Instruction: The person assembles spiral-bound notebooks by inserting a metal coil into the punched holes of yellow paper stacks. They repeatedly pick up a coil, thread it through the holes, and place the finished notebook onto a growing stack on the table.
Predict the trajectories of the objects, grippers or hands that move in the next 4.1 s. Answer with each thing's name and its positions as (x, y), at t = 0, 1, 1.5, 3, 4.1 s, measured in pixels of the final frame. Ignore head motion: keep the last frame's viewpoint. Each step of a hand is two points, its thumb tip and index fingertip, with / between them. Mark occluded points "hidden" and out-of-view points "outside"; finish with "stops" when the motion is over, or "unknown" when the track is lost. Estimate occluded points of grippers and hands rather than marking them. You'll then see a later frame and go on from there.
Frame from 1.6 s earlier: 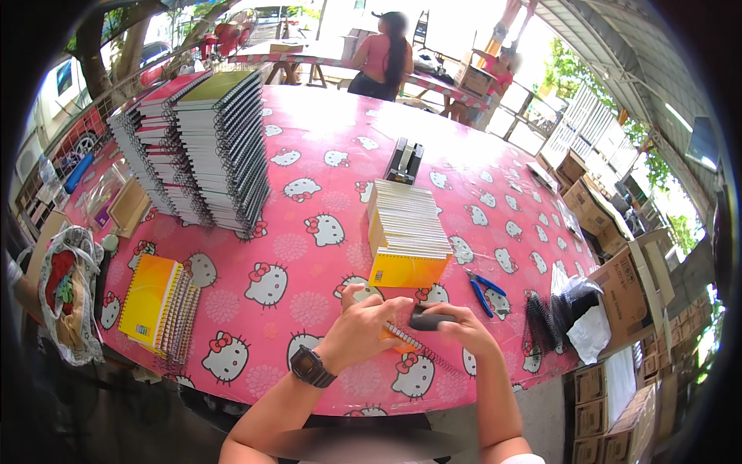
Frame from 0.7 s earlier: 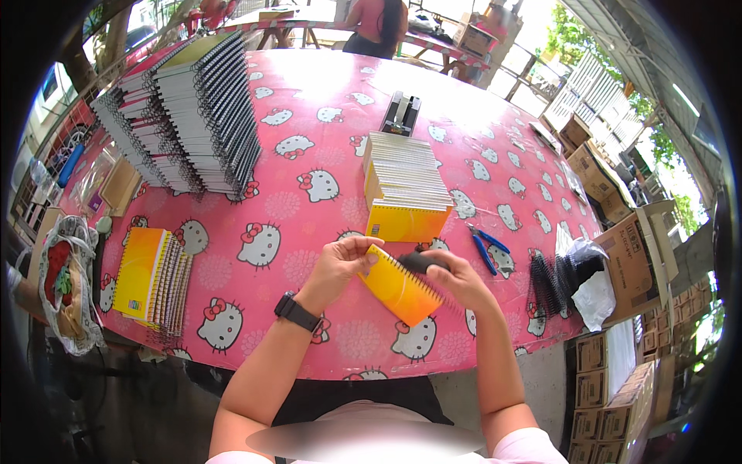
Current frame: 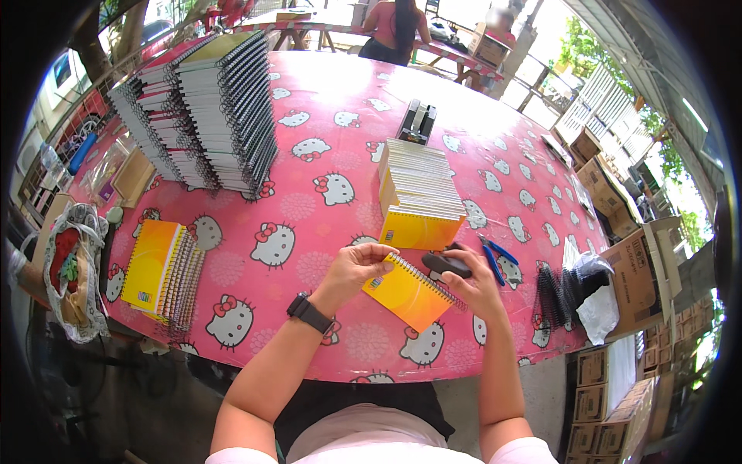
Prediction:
yellow notebook: (408, 292) (441, 328) (245, 272) (147, 272) (143, 273)
black rubber pad: (445, 264) (466, 276) stops
black spiral coil: (425, 282) (442, 305) (262, 259) (165, 278) (160, 276)
left hand: (390, 266)/(395, 252) (445, 305)/(432, 289) (187, 235)/(205, 216) (107, 300)/(134, 268) (110, 306)/(128, 276)
right hand: (442, 276)/(448, 257) (450, 305)/(458, 298) (465, 284)/(471, 258) (178, 220)/(179, 241) (178, 221)/(173, 236)

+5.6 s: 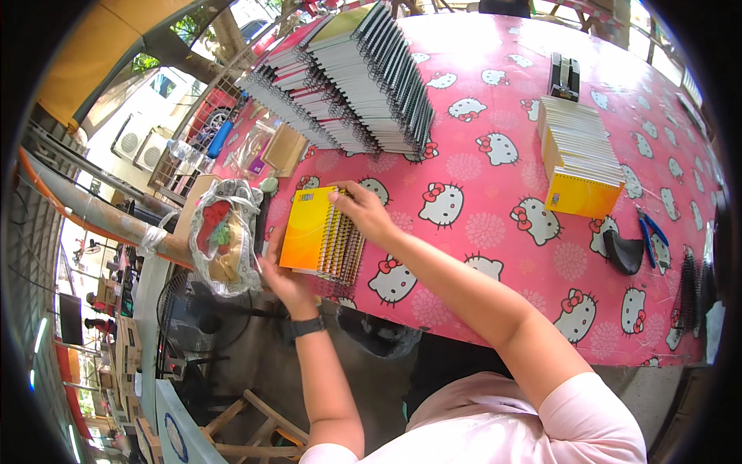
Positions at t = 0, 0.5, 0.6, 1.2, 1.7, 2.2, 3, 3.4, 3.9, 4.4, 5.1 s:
yellow notebook: (308, 229) (311, 229) (306, 234) (307, 230) (307, 233) (396, 214) (454, 101) (450, 100) stops
stack of yellow spiral notebooks: (321, 234) (320, 238) (316, 242) (317, 240) (320, 242) (399, 219) (452, 119) stops
black spiral coil: (327, 231) (330, 234) (326, 237) (325, 235) (325, 237) (426, 220) (480, 104) (475, 102) stops
left hand: (265, 257)/(279, 231) (260, 263)/(288, 233) (261, 269)/(291, 234) (260, 265)/(280, 235) (258, 244)/(298, 230) (349, 218)/(382, 210) (405, 127)/(429, 123) (403, 142)/(416, 143) (411, 158)/(423, 156) (412, 155)/(423, 153) (427, 152)/(431, 148)
right hand: (334, 192)/(333, 184) (324, 205)/(334, 192) (321, 205)/(329, 196) (324, 203)/(331, 196) (334, 237)/(366, 213) (399, 234)/(445, 210) (467, 116)/(479, 116) (477, 123)/(479, 121) (475, 136)/(476, 136) (486, 119)/(474, 123) (481, 129)/(478, 127)

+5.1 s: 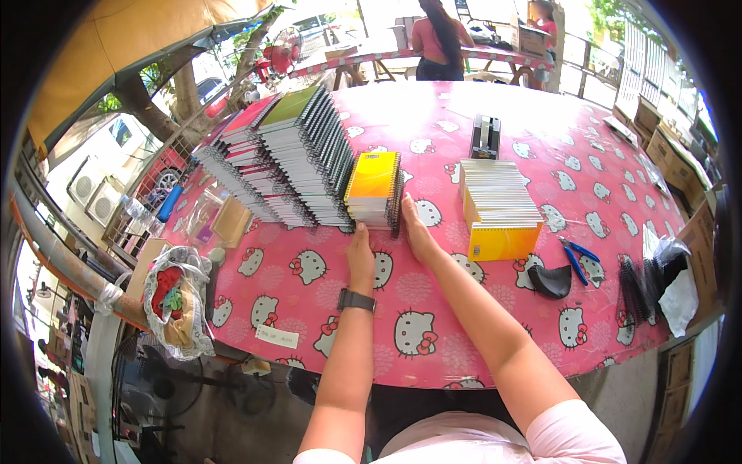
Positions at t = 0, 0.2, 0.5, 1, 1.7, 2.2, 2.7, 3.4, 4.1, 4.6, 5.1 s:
black rubber pad: (551, 281) (551, 281) (551, 281) (551, 281) (551, 281) (551, 281) (551, 281) (551, 281) (534, 274) (539, 279) (518, 288)
yellow notebook: (503, 244) (503, 244) (492, 243) (490, 294) (473, 282) (465, 292) (467, 292) (467, 291) (463, 296) (468, 300) (478, 308)
black spiral coil: hidden hidden hidden hidden (620, 282) (606, 291) (533, 289) (526, 295) (527, 306) (514, 328) (522, 315)
left hand: (357, 225)/(361, 220) (362, 224)/(366, 218) (346, 229)/(345, 224) (469, 288)/(485, 263) (477, 287)/(495, 276) (485, 291)/(494, 281) (489, 292)/(494, 284) (488, 294)/(495, 286) (508, 311)/(503, 301) (485, 313)/(478, 301) (493, 311)/(488, 292)
right hand: (404, 199)/(402, 196) (403, 238)/(409, 221) (499, 244)/(500, 225) (486, 291)/(490, 277) (613, 276)/(619, 274) (603, 269)/(600, 265) (518, 294)/(516, 281) (515, 301)/(510, 288) (533, 282)/(538, 263) (535, 289)/(536, 273) (532, 288)/(516, 291)

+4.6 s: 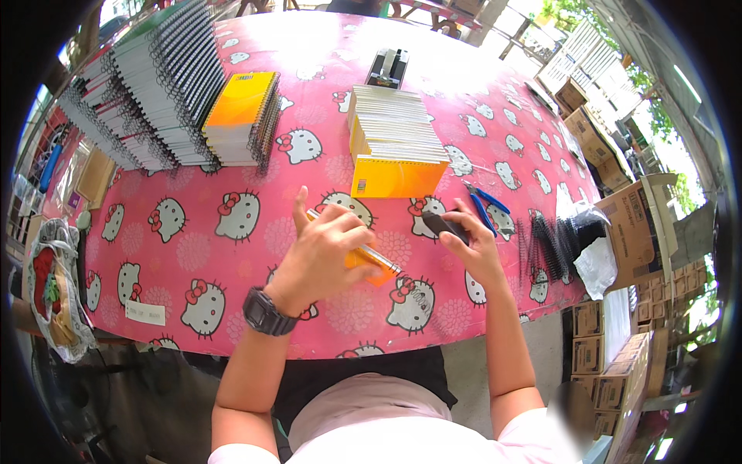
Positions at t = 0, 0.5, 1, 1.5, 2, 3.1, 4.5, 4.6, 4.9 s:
black rubber pad: (445, 227) (421, 238) (435, 231) (436, 223) (436, 223) (407, 235) (432, 220) (445, 242) (445, 242)
yellow notebook: (357, 251) (369, 260) (366, 252) (361, 250) (359, 258) (366, 257) (393, 257) (392, 257) (384, 262)
black spiral coil: (417, 287) (427, 271) (427, 265) (420, 260) (417, 278) (408, 270) (406, 252) (404, 251) (388, 235)
left hand: (380, 266)/(370, 253) (389, 265)/(383, 242) (384, 259)/(384, 238) (391, 262)/(396, 248) (401, 266)/(398, 253) (374, 265)/(380, 214) (378, 244)/(368, 225) (376, 242)/(368, 223) (370, 234)/(370, 223)
right hand: (442, 240)/(442, 220) (440, 240)/(419, 241) (444, 250)/(434, 218) (430, 266)/(427, 249) (434, 246)/(440, 229) (416, 250)/(404, 239) (413, 226)/(428, 194) (404, 231)/(417, 199) (376, 241)/(384, 221)

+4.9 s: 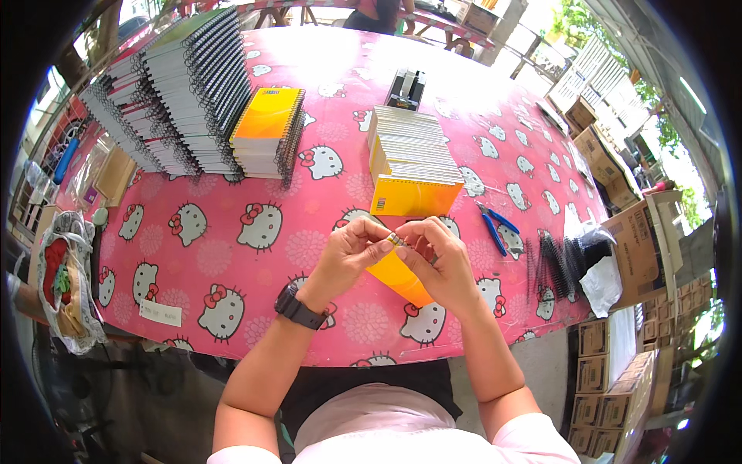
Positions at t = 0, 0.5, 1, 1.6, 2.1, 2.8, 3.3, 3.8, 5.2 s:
yellow notebook: (401, 271) (395, 270) (300, 116) (268, 107) stops
yellow notebook: (415, 198) (415, 198) (415, 198) (415, 198) (415, 198) (411, 194) (375, 236) stops
black spiral coil: (406, 247) (348, 155) (297, 82) (294, 107) stops
black spiral coil: hidden hidden hidden hidden hidden (535, 256) (528, 256) (454, 257) (442, 274)
left hand: (387, 245)/(388, 236) (389, 248)/(382, 239) (247, 123)/(241, 113) (290, 137)/(281, 110) (403, 192)/(413, 158) (413, 186)/(421, 179) (396, 234)/(410, 228) (398, 242)/(413, 237) (425, 258)/(417, 252)
right hand: (394, 252)/(402, 234) (393, 244)/(400, 239) (468, 201)/(467, 195) (424, 235)/(429, 219) (509, 213)/(516, 209) (518, 250)/(528, 247) (518, 236)/(524, 235) (457, 230)/(450, 223) (446, 251)/(454, 214)

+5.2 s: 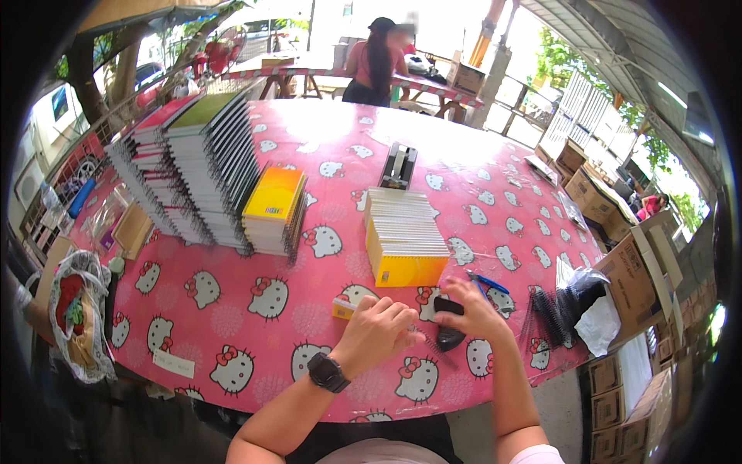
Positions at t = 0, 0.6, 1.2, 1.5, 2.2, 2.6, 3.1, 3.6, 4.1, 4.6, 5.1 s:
black rubber pad: (449, 322) (453, 319) (421, 310) (418, 307) (420, 303) (421, 306) (421, 304) (427, 301) hidden hidden hidden
yellow notebook: (369, 313) (378, 321) (382, 321) (384, 322) (394, 319) (398, 318) (401, 323) (396, 322) (395, 328) stops
black spiral coil: (431, 342) (427, 341) (422, 336) (421, 336) (418, 328) (417, 322) (416, 324) (410, 315) (404, 310) (399, 304) (399, 305)
left hand: (415, 330)/(408, 325) (396, 331)/(390, 326) (398, 329)/(401, 297) (395, 328)/(398, 295) (377, 307)/(376, 288) (375, 304)/(375, 288) (374, 304)/(378, 288) (371, 298)/(379, 287) (387, 304)/(386, 291) (385, 303)/(386, 294) (389, 306)/(380, 295)
right hand: (437, 321)/(443, 287) (456, 337)/(432, 314) (422, 311)/(415, 313) (419, 310)/(412, 310) (431, 300)/(415, 304) (430, 302)/(417, 302) (438, 296)/(414, 303) (416, 313)/(428, 290) (399, 307)/(404, 298) (391, 308)/(399, 295) (385, 307)/(399, 301)

